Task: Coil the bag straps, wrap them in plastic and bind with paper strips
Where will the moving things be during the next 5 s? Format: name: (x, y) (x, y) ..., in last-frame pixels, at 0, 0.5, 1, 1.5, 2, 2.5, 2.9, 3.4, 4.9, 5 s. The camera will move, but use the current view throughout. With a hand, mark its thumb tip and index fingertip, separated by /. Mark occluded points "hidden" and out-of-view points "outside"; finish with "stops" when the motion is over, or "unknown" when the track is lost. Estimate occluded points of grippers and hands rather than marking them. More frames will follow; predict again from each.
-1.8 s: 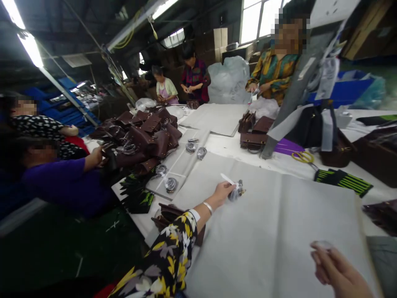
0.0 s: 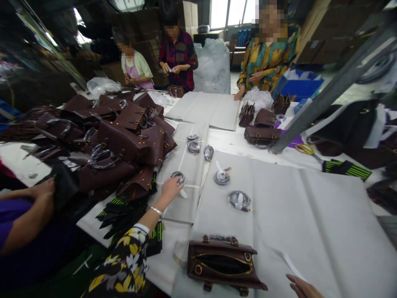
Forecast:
coiled plastic-wrapped strap: (178, 178) (231, 170) (243, 197) (243, 199) (243, 199) (231, 199) (240, 180) stops
plastic-wrapped strap with gold clasp: (208, 153) (208, 153) (208, 153) (208, 153) (208, 153) (208, 153) (208, 153) (211, 154) outside outside
left hand: (184, 184)/(182, 182) (237, 174)/(233, 175) (247, 200)/(243, 187) (249, 211)/(253, 199) (246, 215)/(252, 210) (238, 210)/(246, 200) (242, 182)/(247, 177) (213, 152)/(211, 151) outside outside

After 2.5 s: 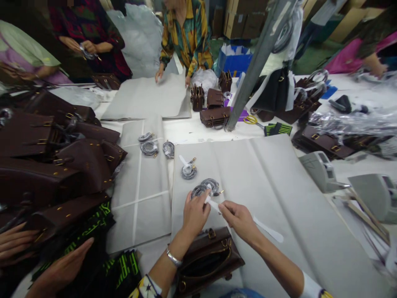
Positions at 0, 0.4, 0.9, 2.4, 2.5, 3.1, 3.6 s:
coiled plastic-wrapped strap: (200, 193) (205, 168) stops
plastic-wrapped strap with gold clasp: (169, 150) (169, 150) (171, 150) outside outside outside outside
left hand: (207, 203)/(212, 190) (206, 171)/(209, 165) (170, 148)/(168, 148) outside outside outside outside
right hand: (220, 204)/(226, 218) (235, 194)/(234, 198) (253, 213)/(249, 217) outside outside outside outside

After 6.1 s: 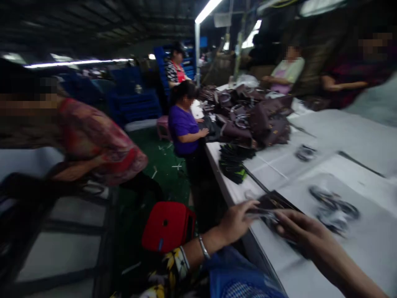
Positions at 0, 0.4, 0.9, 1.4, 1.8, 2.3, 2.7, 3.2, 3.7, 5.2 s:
plastic-wrapped strap with gold clasp: (270, 219) (275, 234) (340, 224) (292, 231) (289, 237) (301, 231) (308, 234) (311, 238) (327, 243) (353, 255)
left hand: (259, 219)/(261, 204) (262, 212)/(274, 214) (298, 248)/(302, 262) (282, 212)/(277, 224) (272, 200)/(261, 208) (286, 229)/(295, 217) (295, 226)/(298, 238) (297, 218)/(293, 235) (305, 243)/(314, 247) (319, 252)/(312, 264)
right hand: (280, 219)/(274, 219) (285, 232)/(270, 242) (376, 216)/(368, 193) (296, 253)/(294, 254) (303, 249)/(302, 267) (327, 237)/(313, 245) (335, 244)/(308, 235) (307, 253)/(302, 248) (370, 246)/(329, 238) (327, 270)/(327, 242)

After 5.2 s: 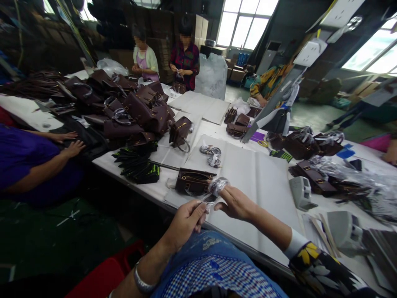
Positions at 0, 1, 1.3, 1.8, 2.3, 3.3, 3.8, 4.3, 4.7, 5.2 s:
plastic-wrapped strap with gold clasp: (218, 188) (222, 192) (217, 200) (221, 222) (243, 199) (323, 216) (337, 232) (350, 248) (346, 250) (310, 219)
left hand: (206, 204)/(208, 214) (206, 210)/(203, 227) (209, 210)/(204, 223) (199, 206)/(211, 208) (228, 188)/(233, 183) unknown
right hand: (214, 209)/(208, 190) (220, 200)/(212, 192) (212, 216)/(213, 210) (222, 222)/(223, 232) (253, 190)/(240, 196) (346, 237)/(304, 216) unknown

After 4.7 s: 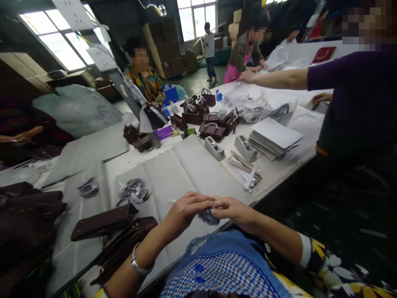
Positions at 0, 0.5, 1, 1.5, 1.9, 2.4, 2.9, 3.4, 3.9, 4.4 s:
plastic-wrapped strap with gold clasp: (209, 215) (195, 200) (192, 206) (191, 215) (184, 234) (163, 241) (160, 242) (156, 238) (161, 229) (163, 227)
white paper strip: (178, 203) (178, 203) (178, 203) (178, 203) (178, 203) (178, 203) (179, 205) (178, 206) (182, 210) (181, 216)
left hand: (203, 209)/(217, 205) (192, 201)/(184, 187) (183, 201)/(175, 193) (184, 212)/(190, 216) (178, 232)/(184, 239) (155, 249)/(160, 254) (153, 247)/(158, 249) (151, 243)/(155, 247) (158, 234)/(161, 238) (160, 231)/(164, 227)
right hand: (212, 213)/(206, 216) (202, 214)/(196, 206) (200, 221)/(195, 216) (199, 229)/(194, 225) (193, 244)/(188, 242) (185, 200)/(179, 207) (185, 204)/(182, 208) (175, 204)/(173, 204) (177, 207)/(178, 217) (180, 209)/(176, 208)

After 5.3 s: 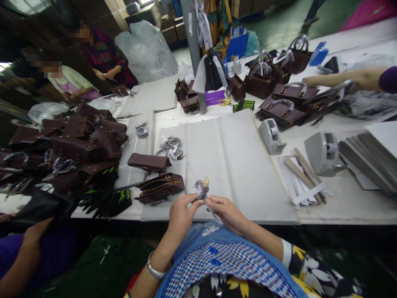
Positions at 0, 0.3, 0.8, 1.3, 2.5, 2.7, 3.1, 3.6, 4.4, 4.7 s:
plastic-wrapped strap with gold clasp: (202, 190) (207, 187) (210, 185) (211, 187) (208, 222) (211, 223) (212, 225) (214, 226) stops
white paper strip: (208, 204) (203, 197) (205, 187) (207, 190) (207, 222) (212, 222) (212, 215) (213, 227) (216, 228) (218, 228)
left hand: (204, 201)/(203, 196) (208, 198)/(210, 194) (210, 195)/(213, 192) (214, 199)/(207, 183) (217, 230)/(215, 223) (218, 233)/(215, 225) (213, 221)/(217, 222) (212, 220)/(215, 218) (217, 226)/(217, 220) (218, 230)/(218, 223)
right hand: (206, 201)/(201, 203) (209, 198)/(206, 201) (213, 195)/(208, 189) (215, 196)/(209, 192) (222, 230)/(208, 229) (220, 227)/(213, 227) (216, 220)/(218, 226) (220, 227)/(230, 234) (221, 228)/(233, 238) (221, 227)/(235, 237)

